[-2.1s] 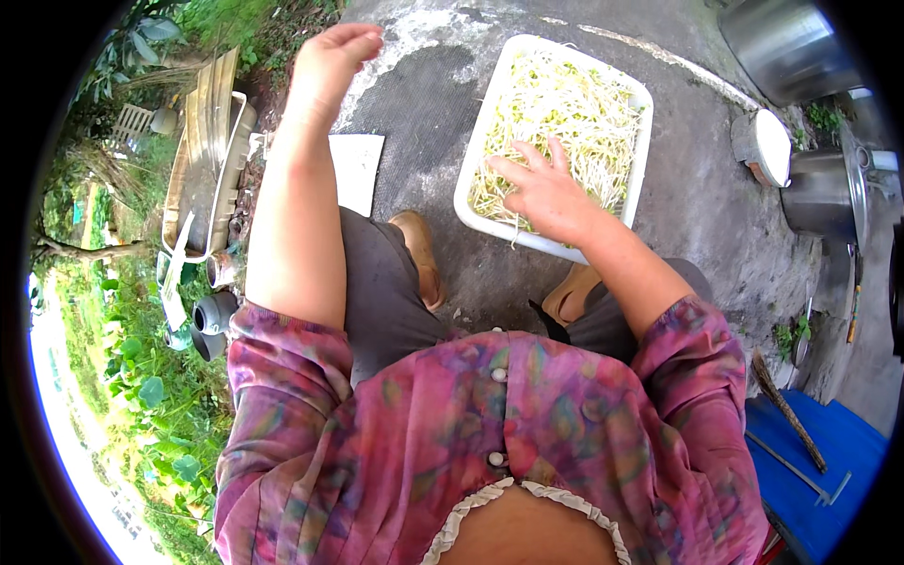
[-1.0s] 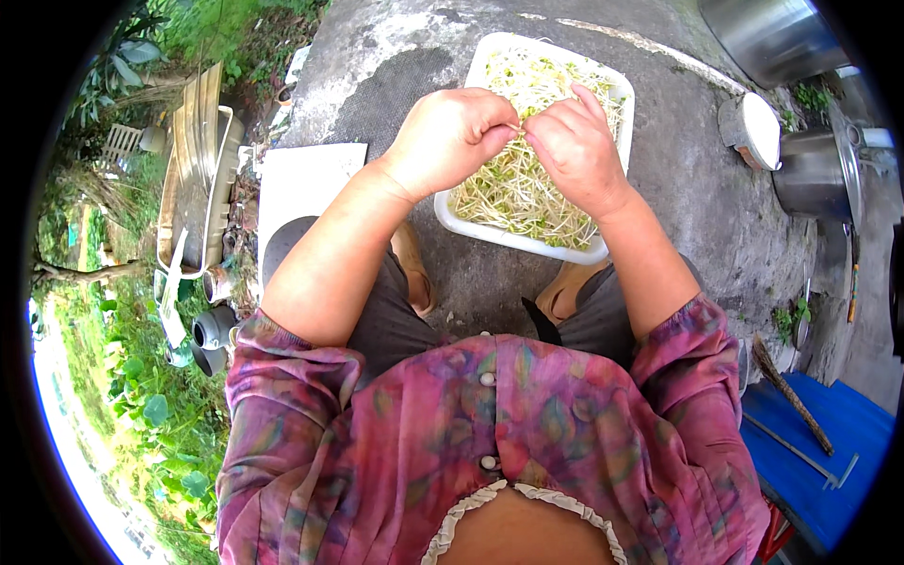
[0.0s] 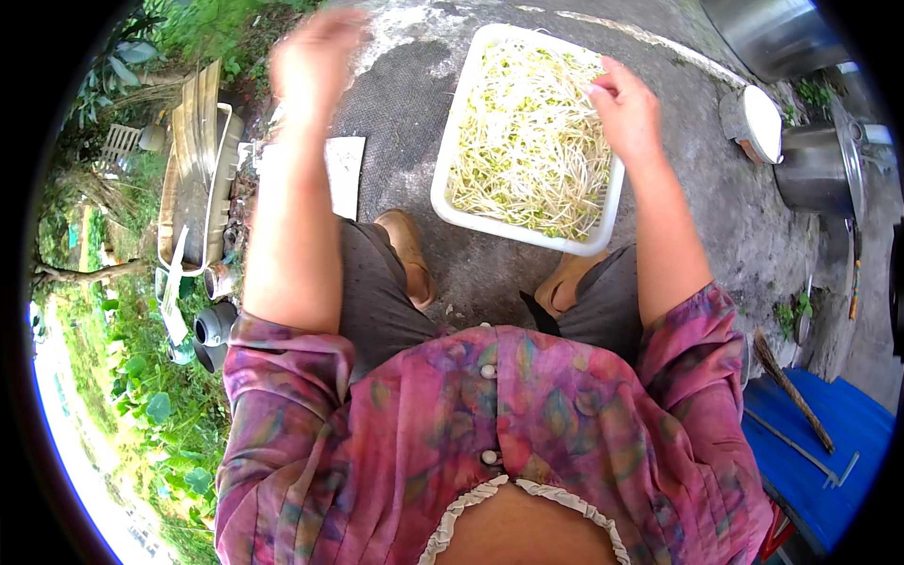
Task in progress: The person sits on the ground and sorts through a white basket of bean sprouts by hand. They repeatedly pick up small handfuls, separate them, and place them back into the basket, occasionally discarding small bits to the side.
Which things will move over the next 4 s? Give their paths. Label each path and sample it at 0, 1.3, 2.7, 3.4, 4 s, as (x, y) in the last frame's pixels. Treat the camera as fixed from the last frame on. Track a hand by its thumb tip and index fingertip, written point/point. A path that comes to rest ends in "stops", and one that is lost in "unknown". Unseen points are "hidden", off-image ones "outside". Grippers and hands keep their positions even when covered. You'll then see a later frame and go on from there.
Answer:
white bean sprout: hidden hidden (554, 123) (542, 133) (591, 95)
left hand: (355, 30)/(356, 23) (373, 43)/(367, 27) (545, 123)/(551, 123) (525, 129)/(527, 125) (222, 71)/(194, 67)
right hand: (593, 82)/(592, 72) (570, 196)/(564, 201) (567, 128)/(558, 119) (552, 139)/(552, 139) (590, 94)/(587, 71)

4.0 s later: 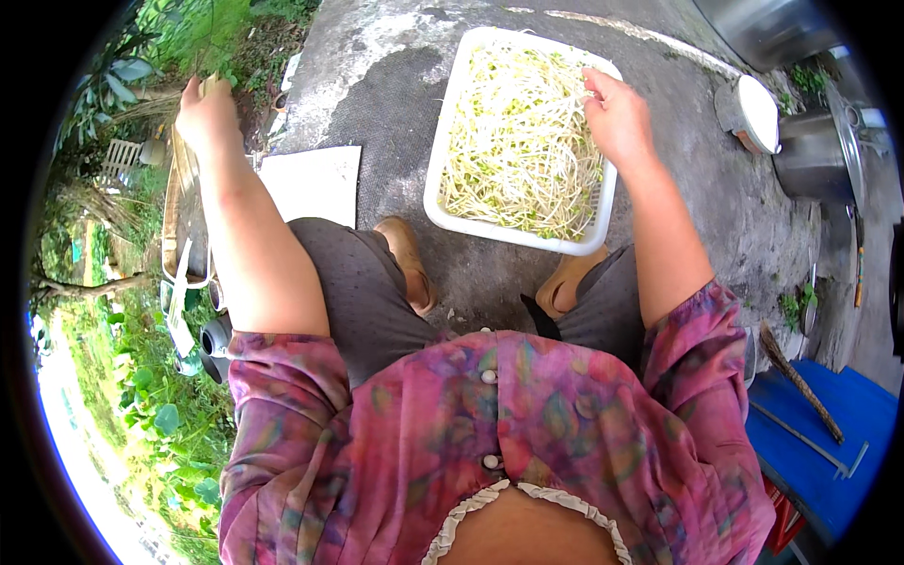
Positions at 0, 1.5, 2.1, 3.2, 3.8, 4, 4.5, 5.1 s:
white bean sprout: hidden hidden hidden hidden (531, 127) (548, 118) (509, 128) hidden
left hand: (221, 82)/(194, 78) (322, 66)/(313, 54) (326, 66)/(318, 53) (339, 67)/(331, 53) (358, 74)/(350, 59) (401, 89)/(398, 71) (507, 134)/(513, 126) (261, 59)/(254, 50)
right hand: (584, 94)/(580, 71) (519, 148)/(500, 129) (559, 102)/(553, 86) (515, 146)/(518, 152) (532, 127)/(531, 129) (550, 115)/(544, 113) (520, 127)/(517, 122) (487, 198)/(474, 187)

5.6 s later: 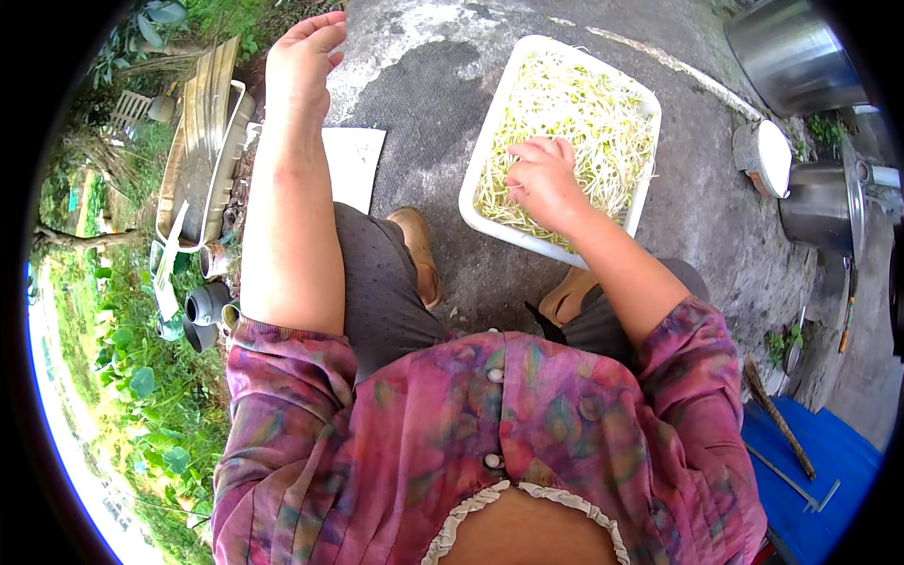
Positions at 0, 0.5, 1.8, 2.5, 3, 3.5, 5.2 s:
left hand: (336, 24)/(338, 15) (423, 45)/(424, 33) (428, 57)/(427, 44) (432, 58)/(429, 44) (438, 63)/(436, 51) (443, 67)/(442, 53) (256, 16)/(241, 7)
right hand: (517, 186)/(516, 188) (574, 147)/(571, 143) (583, 148)/(563, 128) (544, 161)/(534, 162) (627, 125)/(630, 103) (638, 121)/(636, 105) (601, 145)/(599, 132)

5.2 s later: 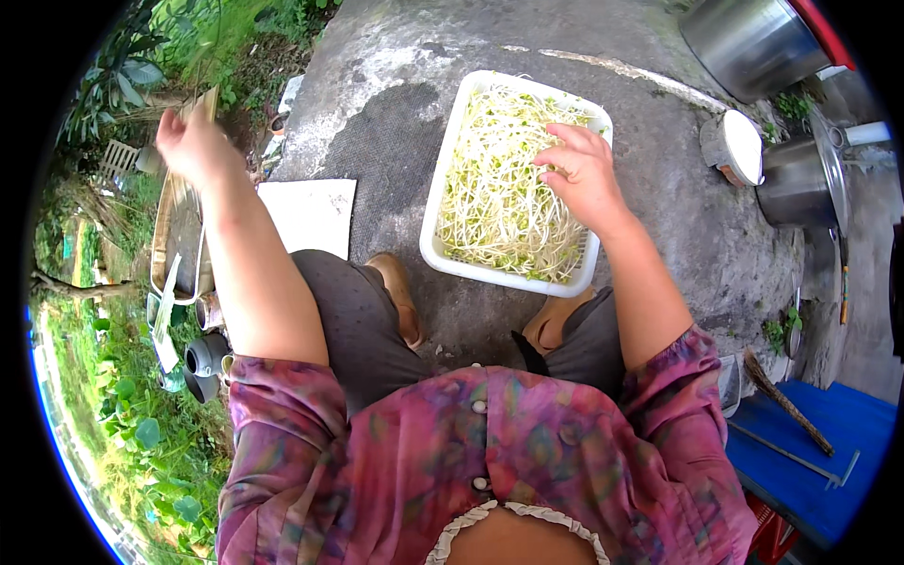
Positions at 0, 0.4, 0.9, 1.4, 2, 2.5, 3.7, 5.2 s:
left hand: (217, 93)/(203, 84) (283, 87)/(283, 76) (296, 85)/(300, 76) (310, 87)/(315, 79) (349, 97)/(354, 87) (512, 164)/(520, 158) (507, 146)/(511, 147) (523, 163)/(530, 162)
right hand: (547, 173)/(542, 161) (540, 168)/(543, 166) (535, 174)/(538, 172) (517, 159)/(523, 156) (520, 153)/(524, 157) (550, 155)/(548, 153) (571, 158)/(572, 159) (537, 165)/(531, 163)

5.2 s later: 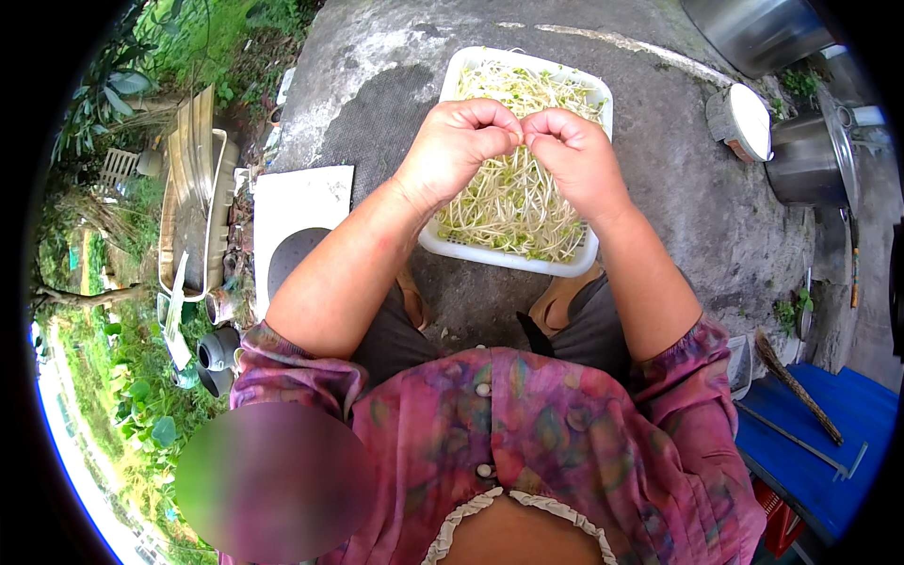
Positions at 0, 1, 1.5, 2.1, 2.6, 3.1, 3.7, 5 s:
white bean sprout: (521, 141) (556, 123) hidden hidden hidden hidden hidden hidden
white bean sprout: hidden hidden hidden hidden (534, 136) (518, 146) (561, 130) hidden
left hand: (512, 138)/(520, 137) (176, 143)/(198, 117) (303, 61)/(319, 54) (341, 67)/(352, 59) (487, 131)/(498, 131) (490, 155)/(495, 158) (188, 126)/(201, 110) (347, 65)/(354, 63)
right hand: (529, 139)/(522, 138) (554, 127)/(544, 115) (562, 155)/(557, 154) (565, 160)/(559, 158) (554, 139)/(556, 138) (541, 146)/(550, 146) (559, 132)/(562, 128) (598, 128)/(580, 114)

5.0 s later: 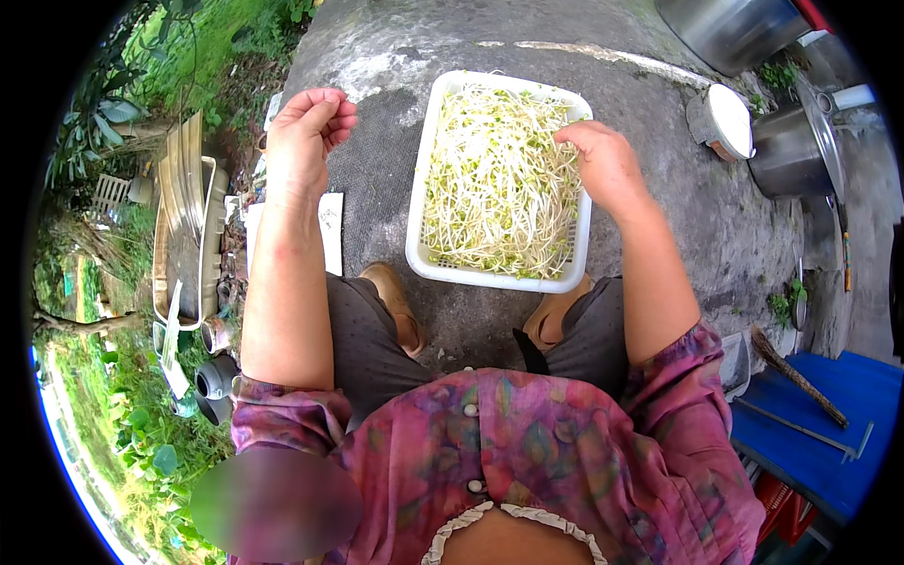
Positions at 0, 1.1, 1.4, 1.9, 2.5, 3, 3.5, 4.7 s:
white bean sprout: hidden hidden hidden (526, 159) (500, 166) hidden hidden hidden
right hand: (580, 146)/(562, 133) (546, 165)/(546, 167) (565, 161)/(568, 164) (541, 157)/(542, 157) (523, 161)/(527, 161) (529, 159)/(525, 157) (525, 162)/(524, 161) (511, 171)/(503, 151)

